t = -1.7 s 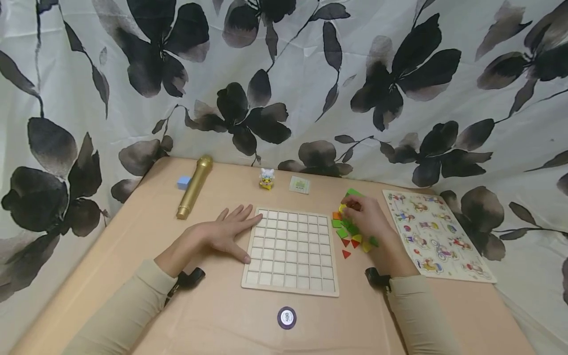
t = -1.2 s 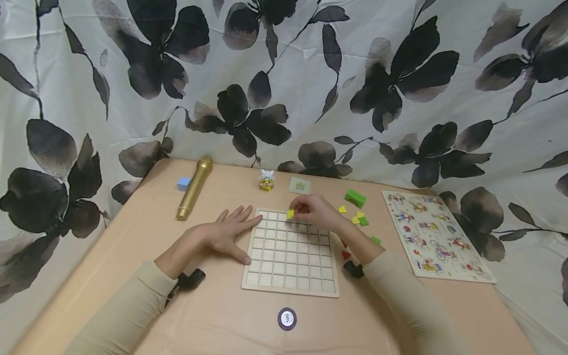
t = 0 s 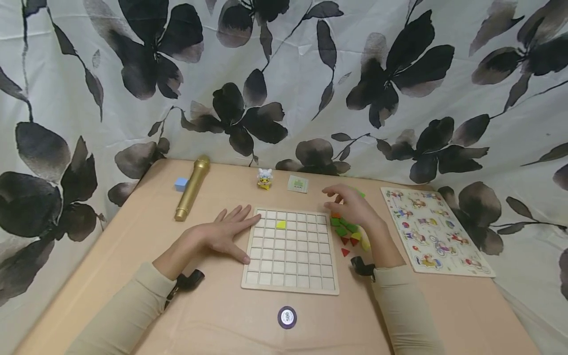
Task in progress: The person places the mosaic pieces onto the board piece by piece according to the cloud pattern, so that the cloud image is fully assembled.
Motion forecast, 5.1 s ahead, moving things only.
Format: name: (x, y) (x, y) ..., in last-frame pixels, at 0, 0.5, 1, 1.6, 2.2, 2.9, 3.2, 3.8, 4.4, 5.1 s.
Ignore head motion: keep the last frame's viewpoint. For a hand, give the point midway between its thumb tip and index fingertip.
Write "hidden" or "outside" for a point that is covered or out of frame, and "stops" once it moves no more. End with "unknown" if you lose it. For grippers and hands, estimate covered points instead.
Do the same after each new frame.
orange square tile: (335, 215) (335, 214) (332, 209) (290, 211) (292, 224) stops
yellow mosaic tile: (341, 207) (341, 207) (341, 207) (341, 207) (341, 207) (341, 207) (341, 207) (343, 211) (307, 213) (301, 226)
right hand: (322, 199) (333, 214) (329, 204) (291, 213) (291, 227) (333, 196) (336, 207) (341, 213) (304, 211) (296, 226)

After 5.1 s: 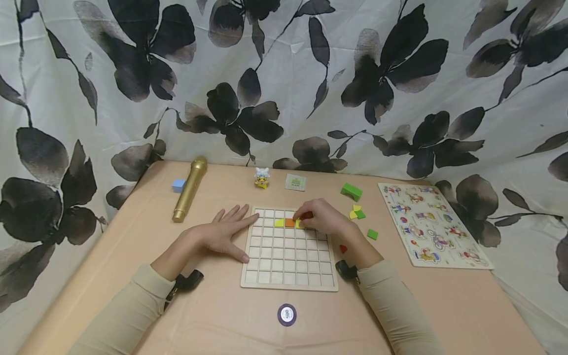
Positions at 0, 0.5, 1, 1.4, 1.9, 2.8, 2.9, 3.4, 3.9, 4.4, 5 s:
yellow mosaic tile: (357, 208) (357, 208) (357, 208) (355, 207) (354, 211) (295, 209) (289, 210) (265, 233) stops
right hand: (294, 224) (305, 208) (350, 197) (354, 207) (354, 211) (296, 209) (286, 214) (265, 234) (266, 237) (281, 216) (338, 206)

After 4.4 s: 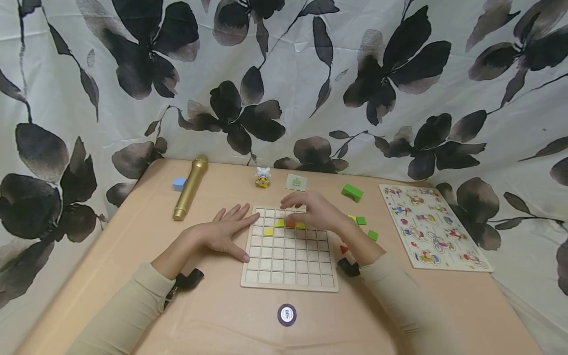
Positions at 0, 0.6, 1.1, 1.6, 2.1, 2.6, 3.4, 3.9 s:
green square tile: (344, 219) (344, 219) (343, 218) (335, 207) (299, 212) (281, 228) stops
right hand: (283, 216) (339, 207) (340, 219) (333, 205) (300, 215) (281, 230) (285, 222) (320, 210)

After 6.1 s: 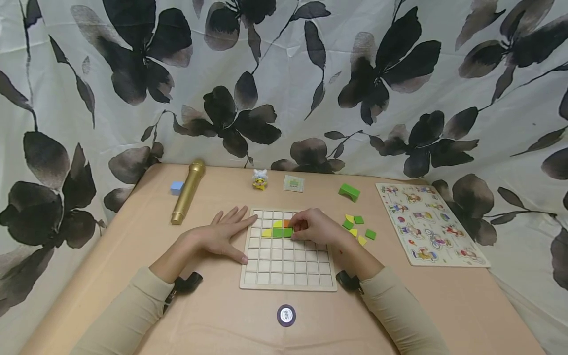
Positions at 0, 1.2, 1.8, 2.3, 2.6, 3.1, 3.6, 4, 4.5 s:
green square tile: (338, 228) (338, 228) (337, 227) (331, 212) (318, 211) (299, 229) (299, 232) stops
right hand: (287, 235) (334, 216) (334, 227) (330, 211) (318, 212) (299, 231) (298, 237) (300, 228) (332, 203)

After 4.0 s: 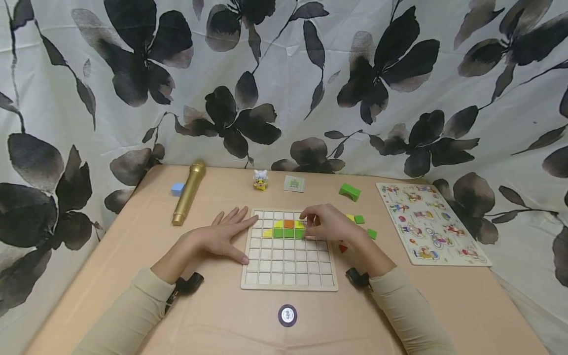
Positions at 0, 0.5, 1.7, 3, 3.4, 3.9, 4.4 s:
yellow mosaic tile: (351, 217) (351, 217) (347, 211) (310, 234) stops
right hand: (300, 228) (333, 203) (346, 210) (308, 238) (306, 237) (337, 213) (354, 232)

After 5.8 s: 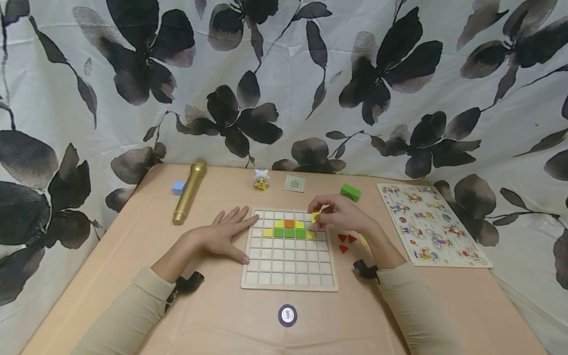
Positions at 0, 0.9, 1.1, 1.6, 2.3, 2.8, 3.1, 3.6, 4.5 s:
yellow quarter-circle tile: (315, 217) (268, 240) stops
green square tile: (348, 225) (348, 225) (348, 225) (348, 225) (348, 225) (348, 224) (347, 223) (326, 209) (281, 240)
right hand: (311, 217) (265, 246) (264, 247) (269, 241) (329, 209) (347, 225) (347, 226) (326, 210) (280, 244)

